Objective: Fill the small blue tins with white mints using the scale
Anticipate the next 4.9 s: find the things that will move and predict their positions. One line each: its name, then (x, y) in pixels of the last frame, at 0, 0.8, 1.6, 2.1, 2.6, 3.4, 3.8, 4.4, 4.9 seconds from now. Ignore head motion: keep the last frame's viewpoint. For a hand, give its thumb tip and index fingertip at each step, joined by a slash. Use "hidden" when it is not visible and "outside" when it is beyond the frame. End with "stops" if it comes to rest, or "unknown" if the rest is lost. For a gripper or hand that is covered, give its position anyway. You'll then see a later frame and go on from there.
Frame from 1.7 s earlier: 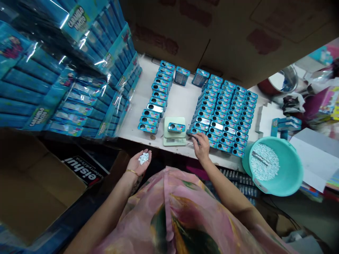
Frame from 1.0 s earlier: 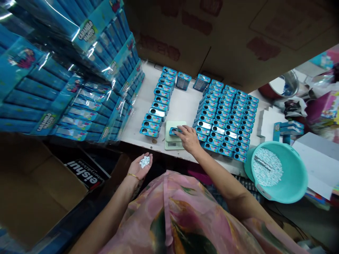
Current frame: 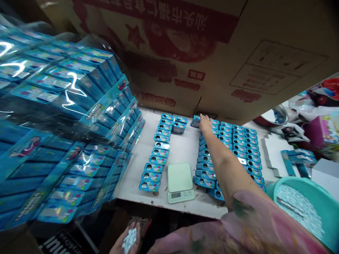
small blue tin: (197, 121) (180, 183) (183, 182) (183, 182) (183, 182) (183, 195) (185, 194) (182, 182) (184, 183)
handful of white mints: (129, 240) (151, 231) (164, 243) (166, 248) (170, 234) (169, 203) (169, 202) (157, 211) (144, 229)
left hand: (130, 231)/(129, 220) (151, 220)/(153, 215) (167, 226)/(171, 223) (173, 231)/(174, 232) (171, 220)/(173, 220) (169, 192)/(170, 189) (170, 192)/(172, 187) (157, 201)/(159, 198) (144, 217)/(146, 212)
right hand: (199, 118)/(200, 116) (185, 189)/(182, 180) (172, 248)/(165, 239) outside/(171, 250) (182, 222)/(177, 213) (188, 202)/(180, 191) (189, 202)/(181, 192) (185, 184)/(183, 174) (199, 185)/(193, 179)

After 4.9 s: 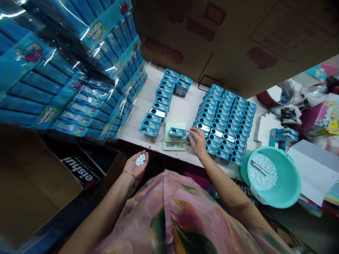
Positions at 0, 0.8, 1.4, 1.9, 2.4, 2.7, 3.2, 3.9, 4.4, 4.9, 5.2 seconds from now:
small blue tin: (177, 133) (175, 131) (178, 96) (180, 92) stops
small blue tin: (198, 139) (198, 139) (198, 139) (197, 135) (182, 134) (182, 136) (181, 135) (181, 135) (178, 138) (175, 137) (174, 138)
handful of white mints: (140, 160) (140, 162) (133, 160) (143, 157) (148, 161) (146, 162) (146, 161) (148, 160) (152, 159) (159, 148) (163, 142)
left hand: (141, 154)/(143, 150) (140, 155)/(142, 152) (134, 155)/(135, 151) (145, 152)/(146, 149) (148, 155)/(150, 152) (147, 156)/(149, 153) (146, 155)/(148, 152) (148, 154)/(151, 151) (152, 152)/(154, 149) (164, 137)/(171, 137) (164, 134)/(166, 134)
right hand: (190, 135)/(186, 131) (179, 137)/(170, 133) (181, 99)/(181, 93) (194, 140)/(194, 137) (182, 139)/(179, 138) (189, 138)/(188, 132) (188, 140)/(189, 131) (185, 139)/(184, 131) (184, 140)/(181, 133) (170, 150)/(162, 148) (179, 142)/(174, 136)

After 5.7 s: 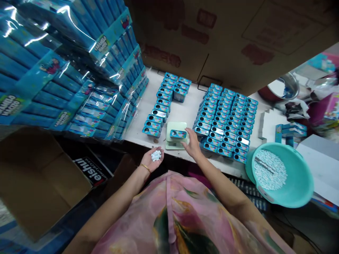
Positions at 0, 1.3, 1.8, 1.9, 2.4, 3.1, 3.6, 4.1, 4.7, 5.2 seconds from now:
small blue tin: (178, 134) (177, 134) (177, 134) (177, 134) (178, 129) (180, 98) stops
small blue tin: (201, 131) (201, 131) (201, 131) (201, 131) (201, 131) (201, 131) (189, 135) (180, 134) stops
right hand: (182, 142)/(182, 132) (277, 178)/(279, 174) (214, 149)/(211, 144) (193, 140)/(193, 131) (182, 131)/(180, 124) (192, 114)/(191, 109) (193, 138)/(190, 137) (196, 134)/(193, 130) (191, 138)/(191, 129) (196, 137)/(197, 131)

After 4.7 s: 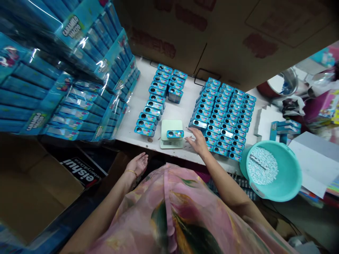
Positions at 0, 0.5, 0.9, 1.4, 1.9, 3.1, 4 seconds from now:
handful of white mints: hidden hidden hidden hidden hidden (147, 159) (160, 163)
left hand: (143, 156)/(144, 154) (145, 152)/(148, 150) (143, 150)/(148, 148) (158, 134)/(164, 132) (166, 131)/(173, 130) (148, 154)/(151, 150) (163, 156)/(165, 154)
right hand: (186, 138)/(187, 128) (191, 138)/(193, 131) (178, 138)/(179, 128) (172, 146)/(163, 143) (174, 144)/(164, 142) (189, 147)/(187, 144) (168, 158)/(164, 156)

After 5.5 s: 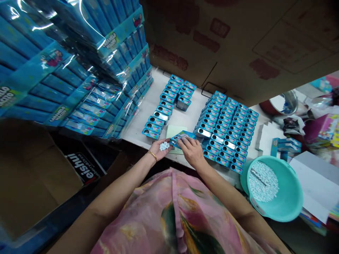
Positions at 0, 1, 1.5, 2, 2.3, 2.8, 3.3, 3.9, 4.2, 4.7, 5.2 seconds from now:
small blue tin: (181, 138) (178, 136) (178, 136) (177, 105) (180, 106) stops
small blue tin: (204, 133) (204, 133) (204, 133) (204, 133) (199, 133) (188, 134) (177, 135) (177, 135) (178, 136) (177, 135) (174, 135)
handful of white mints: (164, 146) (141, 159) (144, 159) (134, 160) (139, 159) (146, 159) (145, 160) (144, 161) (149, 158) (158, 149) (156, 150)
left hand: (166, 140)/(169, 137) (142, 152)/(145, 149) (144, 153)/(148, 149) (135, 154)/(139, 150) (140, 153)/(143, 149) (148, 154)/(152, 149) (145, 154)/(149, 150) (144, 155)/(148, 151) (149, 152)/(154, 148) (158, 143)/(161, 140) (165, 137)/(170, 135)
right hand: (183, 146)/(177, 139) (199, 139)/(199, 132) (184, 142)/(187, 131) (181, 108)/(180, 103) (199, 130)/(198, 127) (194, 138)/(191, 136) (190, 138)/(189, 133) (186, 141)/(187, 132) (180, 144)/(179, 137) (181, 139)/(180, 131) (170, 148)/(163, 144)

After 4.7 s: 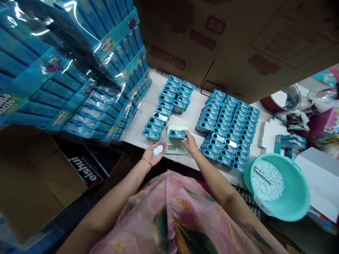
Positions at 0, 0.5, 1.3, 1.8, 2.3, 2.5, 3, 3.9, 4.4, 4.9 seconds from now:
handful of white mints: (158, 150) (157, 151) (153, 153) (159, 168) (160, 169) (161, 170) (160, 152) (166, 146) (152, 159) (162, 169)
left hand: (158, 144)/(162, 141) (166, 137)/(171, 135) (154, 147)/(157, 144) (163, 161)/(165, 160) (165, 163)/(165, 163) (165, 162)/(165, 162) (162, 145)/(164, 144) (167, 139)/(169, 138) (153, 154)/(155, 152) (166, 160)/(167, 160)
right hand: (182, 139)/(180, 131) (170, 148)/(163, 145) (182, 140)/(183, 133) (161, 170)/(160, 166) (161, 176)/(163, 172) (165, 170)/(164, 167) (180, 144)/(176, 136) (185, 142)/(182, 135) (191, 149)/(189, 144) (165, 169)/(162, 164)

